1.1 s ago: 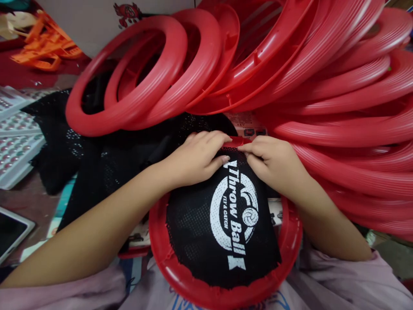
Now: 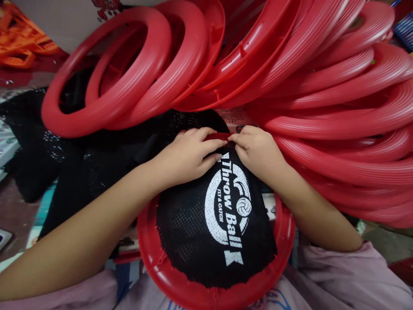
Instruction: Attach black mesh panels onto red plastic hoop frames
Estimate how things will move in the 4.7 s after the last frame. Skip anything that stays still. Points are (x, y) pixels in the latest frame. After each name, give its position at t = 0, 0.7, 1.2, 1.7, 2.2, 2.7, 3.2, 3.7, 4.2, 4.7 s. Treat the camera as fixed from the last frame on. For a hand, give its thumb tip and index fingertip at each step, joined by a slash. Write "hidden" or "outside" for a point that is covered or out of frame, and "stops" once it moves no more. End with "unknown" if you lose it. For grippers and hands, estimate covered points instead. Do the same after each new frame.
red plastic hoop frame with pegs: (216, 220) (216, 218) (215, 217) (214, 219) (215, 219) (218, 204) (219, 218) stops
black Throw Ball mesh panel: (215, 215) (215, 216) (216, 215) (216, 216) (216, 217) (221, 199) (223, 213) stops
left hand: (220, 155)/(226, 144) (216, 160)/(222, 147) (214, 160)/(231, 147) (214, 160)/(230, 147) (215, 158)/(233, 145) (200, 141)/(199, 126) (216, 144)/(220, 143) (213, 149)/(212, 153) (211, 141)/(206, 148) (206, 145)/(204, 150)
right hand: (238, 141)/(229, 143) (241, 155)/(235, 155) (248, 143)/(236, 142) (248, 144)/(237, 144) (246, 142)/(234, 143) (241, 163)/(244, 175) (235, 165)/(236, 171) (239, 154)/(226, 158) (237, 152)/(226, 152) (241, 153)/(228, 154)

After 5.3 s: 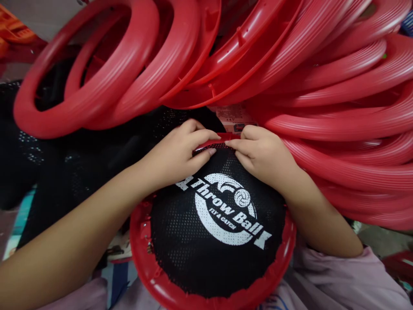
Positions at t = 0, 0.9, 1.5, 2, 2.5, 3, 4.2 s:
red plastic hoop frame with pegs: (213, 222) (213, 223) (212, 223) (212, 224) (202, 214) (206, 224) (210, 219)
black Throw Ball mesh panel: (217, 217) (217, 218) (217, 218) (217, 218) (204, 208) (210, 221) (212, 213)
left hand: (214, 150)/(220, 138) (213, 153)/(220, 148) (213, 154)/(220, 147) (213, 153)/(220, 147) (184, 148)/(172, 142) (203, 151)/(200, 149) (203, 138)/(196, 145)
right hand: (233, 145)/(227, 147) (242, 147)/(227, 136) (243, 144)/(229, 137) (242, 145)/(230, 137) (241, 157)/(236, 162) (228, 161)/(231, 167) (232, 144)/(219, 145)

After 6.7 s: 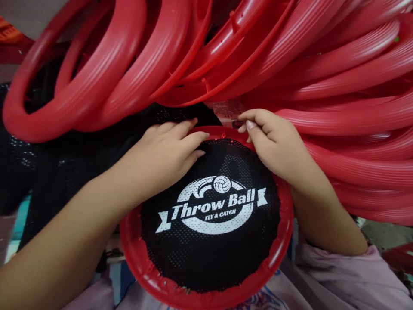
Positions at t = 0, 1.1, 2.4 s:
red plastic hoop frame with pegs: (206, 218) (202, 222) (221, 228)
black Throw Ball mesh panel: (210, 213) (206, 217) (219, 220)
left hand: (198, 151)/(207, 138) (209, 160)/(209, 142) (94, 258)/(87, 227)
right hand: (250, 124)/(234, 120) (242, 142)/(240, 147) (226, 153)/(227, 156)

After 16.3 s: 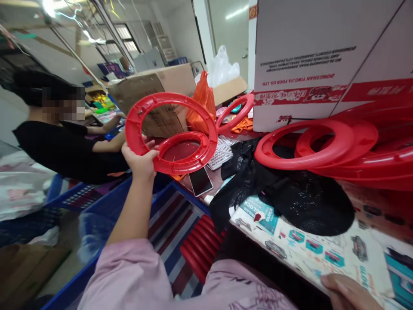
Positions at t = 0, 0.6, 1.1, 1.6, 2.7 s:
bare red plastic hoop frame: (171, 133) (227, 114) (299, 255) (280, 255) (261, 199)
left hand: (156, 146)/(135, 137) (175, 154)/(144, 121) (220, 218)/(231, 181) (242, 224)/(261, 198) outside

